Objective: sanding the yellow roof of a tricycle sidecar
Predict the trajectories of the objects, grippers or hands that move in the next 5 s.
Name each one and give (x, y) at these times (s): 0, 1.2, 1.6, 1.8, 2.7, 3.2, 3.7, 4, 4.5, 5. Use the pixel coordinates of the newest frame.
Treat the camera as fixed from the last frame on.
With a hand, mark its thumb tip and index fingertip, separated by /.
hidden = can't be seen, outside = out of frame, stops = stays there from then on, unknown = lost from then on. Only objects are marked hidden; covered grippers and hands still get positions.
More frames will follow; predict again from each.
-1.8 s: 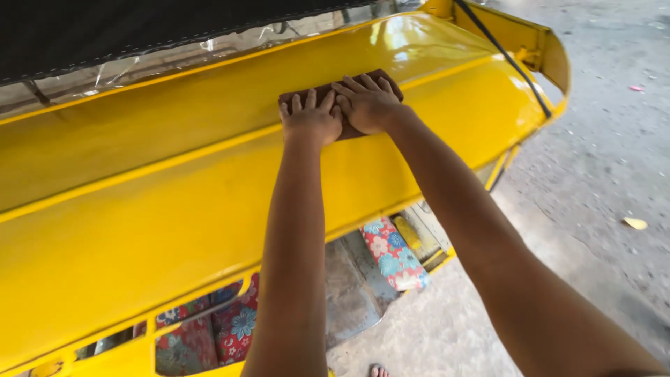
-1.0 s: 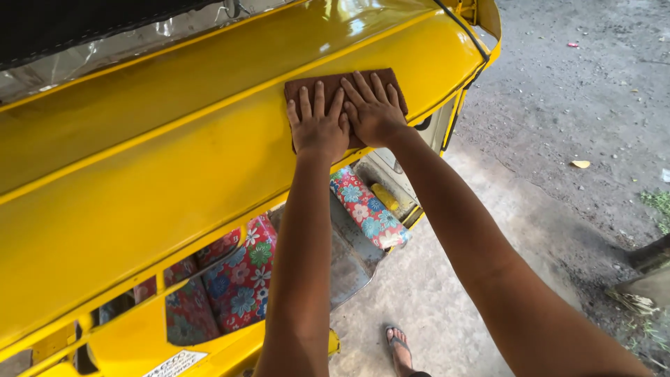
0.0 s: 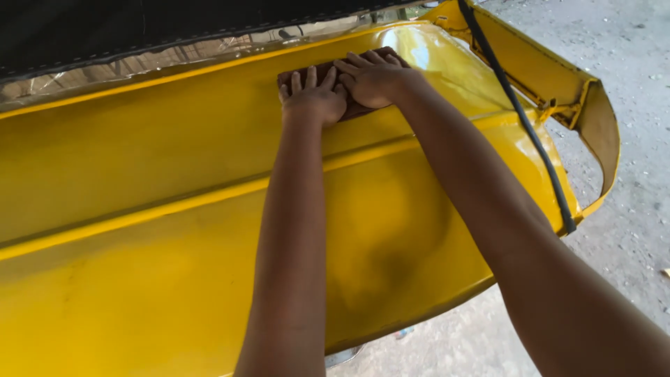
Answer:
brown rectangular sanding pad: (343, 85) (376, 258) (403, 206) (417, 160) (402, 95) (431, 197) (439, 191) (414, 121) (383, 84) (349, 119)
left hand: (341, 86)/(333, 67) (373, 276)/(372, 221) (403, 220)/(399, 173) (416, 172)/(408, 131) (403, 93)/(387, 70) (426, 209)/(423, 166) (436, 205)/(427, 160) (417, 121)/(403, 93) (384, 86)/(371, 64) (345, 125)/(333, 99)
right hand: (345, 86)/(336, 66) (380, 262)/(388, 213) (409, 209)/(414, 165) (420, 162)/(423, 124) (406, 92)/(394, 70) (431, 193)/(434, 149) (438, 190)/(439, 146) (415, 136)/(403, 105) (387, 86)/(374, 72) (349, 114)/(338, 90)

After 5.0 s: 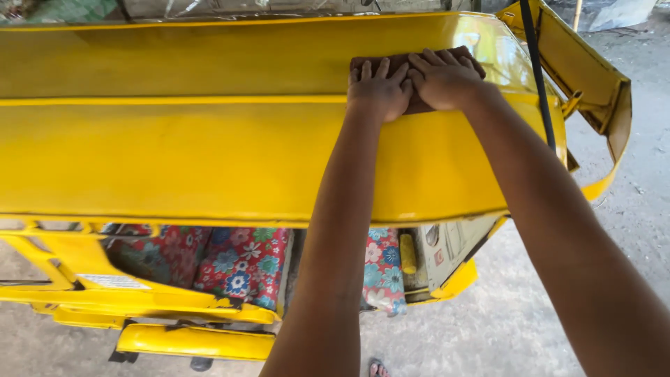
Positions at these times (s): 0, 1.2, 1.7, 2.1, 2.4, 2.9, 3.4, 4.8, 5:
brown rectangular sanding pad: (415, 82) (271, 192) (142, 204) (44, 201) outside outside outside (231, 186) (277, 192)
left hand: (409, 83)/(405, 61) (262, 187)/(257, 168) (125, 205)/(109, 173) (24, 201)/(12, 170) outside outside outside (228, 177)/(238, 145) (277, 183)/(287, 149)
right hand: (415, 77)/(412, 56) (261, 198)/(264, 156) (128, 209)/(124, 170) (23, 204)/(27, 166) outside outside outside (220, 183)/(237, 153) (266, 189)/(286, 158)

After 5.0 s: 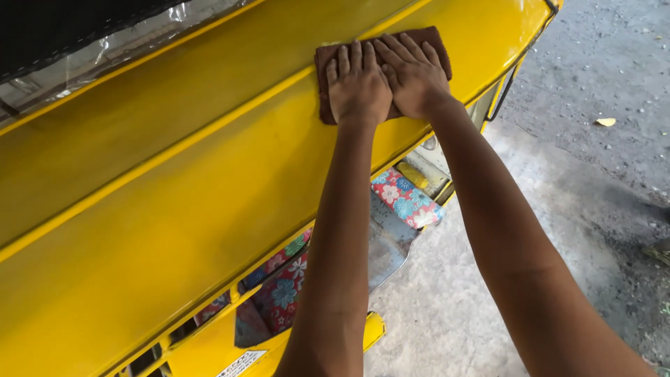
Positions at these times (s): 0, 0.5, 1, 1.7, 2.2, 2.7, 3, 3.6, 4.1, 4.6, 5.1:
brown rectangular sanding pad: (383, 75) (334, 97) (131, 217) (1, 349) (198, 215) (364, 93) (437, 47) (484, 21) (418, 59) (245, 158) (23, 323)
left hand: (381, 67)/(366, 41) (329, 89)/(313, 67) (114, 215)/(86, 195) outside (197, 210)/(170, 184) (365, 86)/(347, 63) (438, 40)/(421, 17) (486, 12)/outside (414, 51)/(398, 29) (237, 155)/(211, 134) outside
right hand: (383, 68)/(378, 40) (332, 93)/(320, 64) (124, 216)/(108, 188) outside (198, 213)/(181, 181) (368, 90)/(359, 61) (441, 41)/(435, 13) (488, 13)/outside (420, 49)/(410, 25) (241, 153)/(226, 127) (8, 322)/outside

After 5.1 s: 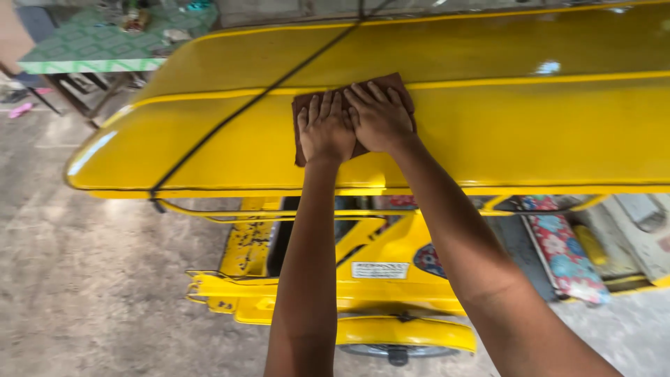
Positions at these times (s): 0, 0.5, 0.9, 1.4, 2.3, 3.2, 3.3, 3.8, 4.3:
brown rectangular sanding pad: (354, 119) (335, 132) (423, 134) (442, 91) (437, 88) (499, 138) (513, 128) (584, 70) (576, 65)
left hand: (350, 110)/(336, 91) (333, 123)/(317, 101) (423, 126)/(414, 103) (445, 79)/(434, 63) (437, 77)/(429, 61) (500, 134)/(501, 106) (512, 123)/(513, 96) (586, 60)/(578, 42) (574, 60)/(566, 43)
right hand: (353, 113)/(349, 90) (334, 122)/(332, 98) (428, 131)/(426, 104) (443, 83)/(443, 65) (440, 81)/(437, 64) (504, 136)/(511, 106) (518, 123)/(526, 95) (593, 55)/(591, 42) (579, 54)/(578, 39)

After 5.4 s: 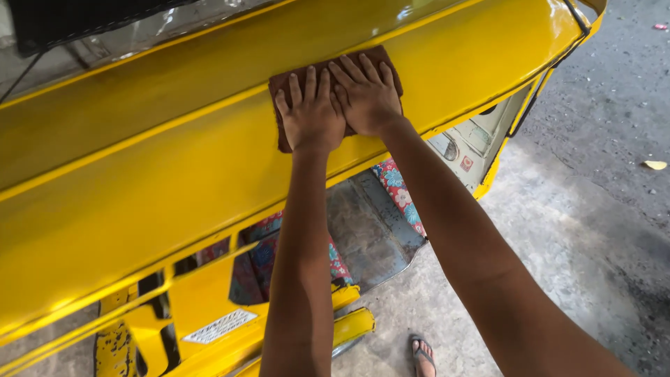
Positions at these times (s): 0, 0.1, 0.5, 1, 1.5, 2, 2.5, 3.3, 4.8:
brown rectangular sanding pad: (336, 98) (349, 84) (403, 30) (411, 29) (444, 60) (460, 53) outside (411, 25) (241, 131)
left hand: (334, 95)/(323, 71) (346, 79)/(337, 56) (401, 27)/(391, 8) (411, 25)/(399, 10) (445, 61)/(439, 35) (463, 53)/(456, 27) outside (411, 21)/(396, 8) (234, 129)/(217, 111)
right hand: (337, 89)/(333, 63) (349, 74)/(347, 50) (402, 20)/(398, 6) (413, 21)/(408, 5) (448, 54)/(447, 29) (464, 46)/(464, 20) outside (411, 20)/(400, 6) (235, 122)/(224, 105)

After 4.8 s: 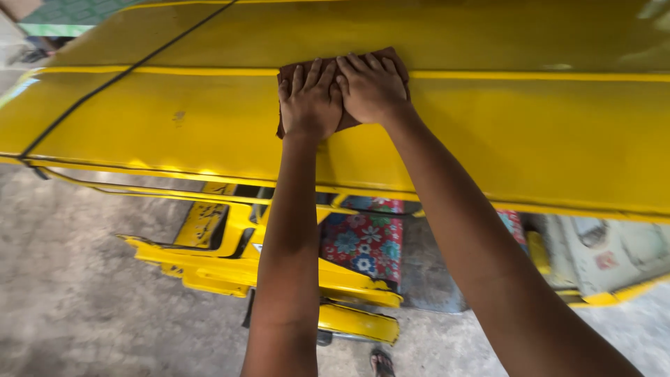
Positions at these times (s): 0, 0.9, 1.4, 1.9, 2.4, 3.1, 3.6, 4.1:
brown rectangular sanding pad: (342, 91) (252, 96) (183, 147) (169, 105) (182, 97) (283, 140) (386, 106) (480, 83)
left hand: (335, 86)/(330, 61) (239, 90)/(237, 70) (169, 147)/(168, 118) (155, 102)/(156, 79) (168, 91)/(176, 70) (276, 139)/(293, 112) (381, 101)/(398, 76) (477, 74)/(484, 56)
right hand: (341, 80)/(342, 58) (243, 85)/(250, 65) (176, 142)/(179, 113) (158, 96)/(169, 73) (177, 90)/(189, 69) (280, 137)/(302, 111) (384, 98)/(405, 75) (480, 74)/(492, 60)

